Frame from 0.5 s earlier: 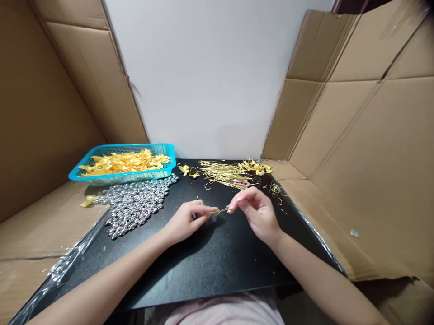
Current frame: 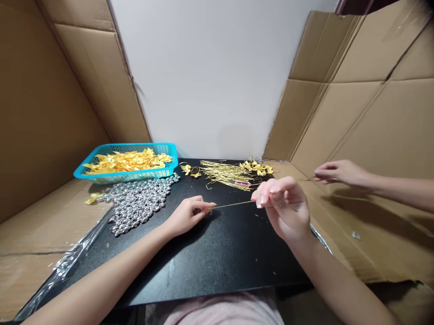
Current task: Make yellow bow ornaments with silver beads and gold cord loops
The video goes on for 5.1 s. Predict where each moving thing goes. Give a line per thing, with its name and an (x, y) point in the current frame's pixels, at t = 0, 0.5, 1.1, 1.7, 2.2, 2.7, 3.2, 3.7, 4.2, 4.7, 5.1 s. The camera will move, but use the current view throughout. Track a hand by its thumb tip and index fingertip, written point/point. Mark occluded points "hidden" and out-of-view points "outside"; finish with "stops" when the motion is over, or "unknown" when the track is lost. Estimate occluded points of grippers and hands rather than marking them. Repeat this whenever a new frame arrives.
yellow ribbon bow: (210, 208) (207, 205) (208, 208) (211, 209) (212, 214) (219, 218) (219, 219) (221, 223) (223, 224) (229, 219) (231, 219)
gold cord: (234, 204) (233, 195) (222, 177) (227, 171) (229, 177) (233, 200) (229, 194) (230, 203) (231, 205) (221, 218) (219, 218)
left hand: (208, 210)/(218, 207) (209, 208)/(215, 205) (207, 207)/(213, 206) (212, 210)/(218, 207) (214, 214)/(219, 213) (218, 220)/(225, 217) (220, 216)/(224, 220) (220, 218)/(224, 219) (223, 223)/(217, 229) (213, 220)/(204, 232) (208, 219)/(195, 236)
right hand: (274, 193)/(276, 196) (273, 168)/(276, 168) (236, 135)/(233, 137) (239, 128)/(240, 128) (248, 125)/(248, 125) (233, 172)/(233, 173) (223, 217)/(218, 209) (226, 221)/(238, 229) (226, 216)/(240, 225) (231, 218)/(251, 220) (233, 215)/(253, 219)

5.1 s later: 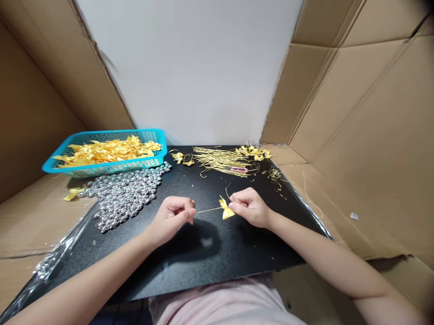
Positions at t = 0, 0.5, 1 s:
yellow ribbon bow: (226, 209) (222, 224) (217, 219)
gold cord: (212, 209) (227, 192) (226, 191)
left hand: (200, 211)/(188, 229) (215, 206)/(213, 226) (223, 214)/(218, 221)
right hand: (228, 205)/(250, 208) (223, 219)/(235, 227) (219, 215)/(229, 222)

